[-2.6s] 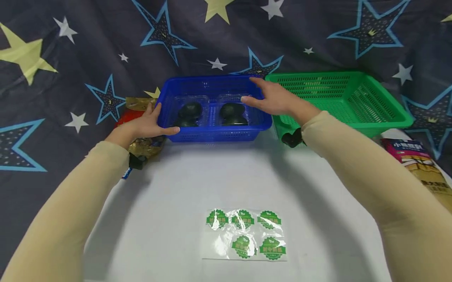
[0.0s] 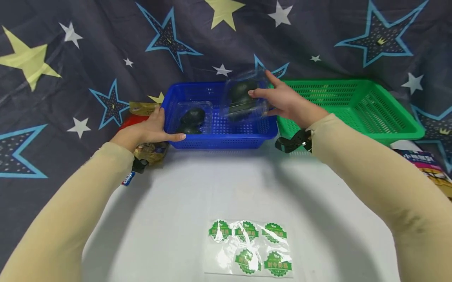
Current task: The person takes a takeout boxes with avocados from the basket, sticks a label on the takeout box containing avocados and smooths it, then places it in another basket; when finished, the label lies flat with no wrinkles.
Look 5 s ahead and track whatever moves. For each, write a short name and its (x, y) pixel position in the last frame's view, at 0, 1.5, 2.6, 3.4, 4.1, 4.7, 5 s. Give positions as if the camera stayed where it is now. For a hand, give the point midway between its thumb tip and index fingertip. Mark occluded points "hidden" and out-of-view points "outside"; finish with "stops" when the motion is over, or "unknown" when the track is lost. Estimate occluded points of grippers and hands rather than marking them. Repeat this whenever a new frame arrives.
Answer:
clear plastic box with two avocados: (244, 97) (250, 176) (252, 176) stops
right hand: (265, 79) (278, 170) (279, 171) (281, 147) (282, 153) (290, 160) (290, 166)

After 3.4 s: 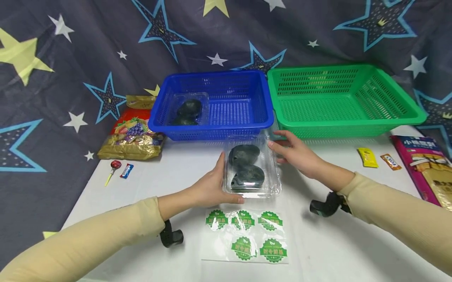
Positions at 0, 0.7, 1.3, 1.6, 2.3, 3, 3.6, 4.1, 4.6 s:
left hand: (239, 174) (238, 168) (236, 164) (237, 160) (228, 153) (229, 151) (229, 149) (229, 151) (221, 156)
right hand: (277, 137) (278, 144) (286, 151) (286, 156) (285, 149) (286, 149) (286, 149) (286, 149) (300, 151)

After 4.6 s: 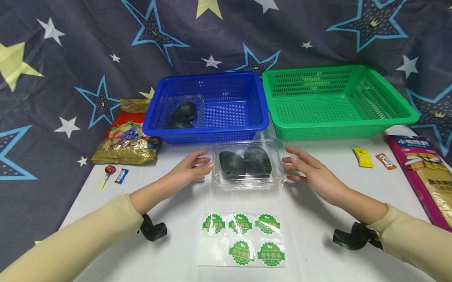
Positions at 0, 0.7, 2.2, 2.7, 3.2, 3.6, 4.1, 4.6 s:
round green label sticker: (214, 224) (214, 224) (227, 226) (231, 225) (242, 172) (243, 157) stops
glossy sheet of green labels: (242, 239) (242, 240) (255, 241) stops
left hand: (217, 159) (220, 219) (232, 223) (231, 224) (228, 224) (223, 220) (225, 161) (238, 161)
right hand: (295, 153) (272, 217) (235, 225) (237, 222) (245, 171) (246, 151) stops

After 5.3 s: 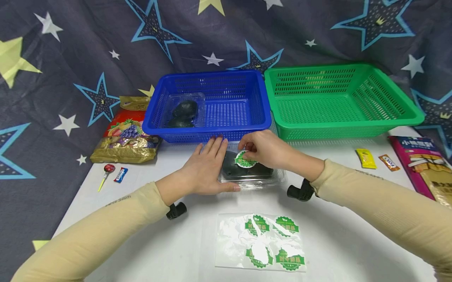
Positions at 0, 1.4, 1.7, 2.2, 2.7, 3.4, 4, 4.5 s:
right hand: (248, 155) (242, 175) (246, 169) (259, 176) (243, 178) (254, 168) (257, 180) (246, 180)

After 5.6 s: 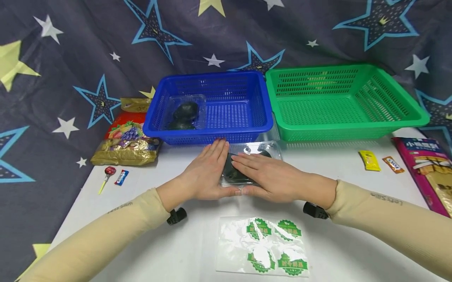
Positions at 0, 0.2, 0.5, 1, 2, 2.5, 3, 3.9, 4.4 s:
right hand: (244, 177) (239, 175) (235, 176) (245, 177) (261, 180) (247, 182) (259, 180) (244, 174) (257, 185)

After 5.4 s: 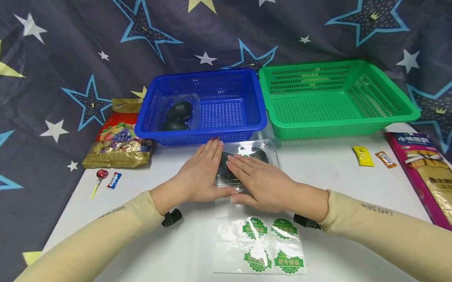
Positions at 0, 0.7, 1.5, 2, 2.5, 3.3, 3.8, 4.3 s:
right hand: (236, 181) (256, 175) (241, 187) (235, 175) (248, 169) (243, 185) (247, 186) (256, 190)

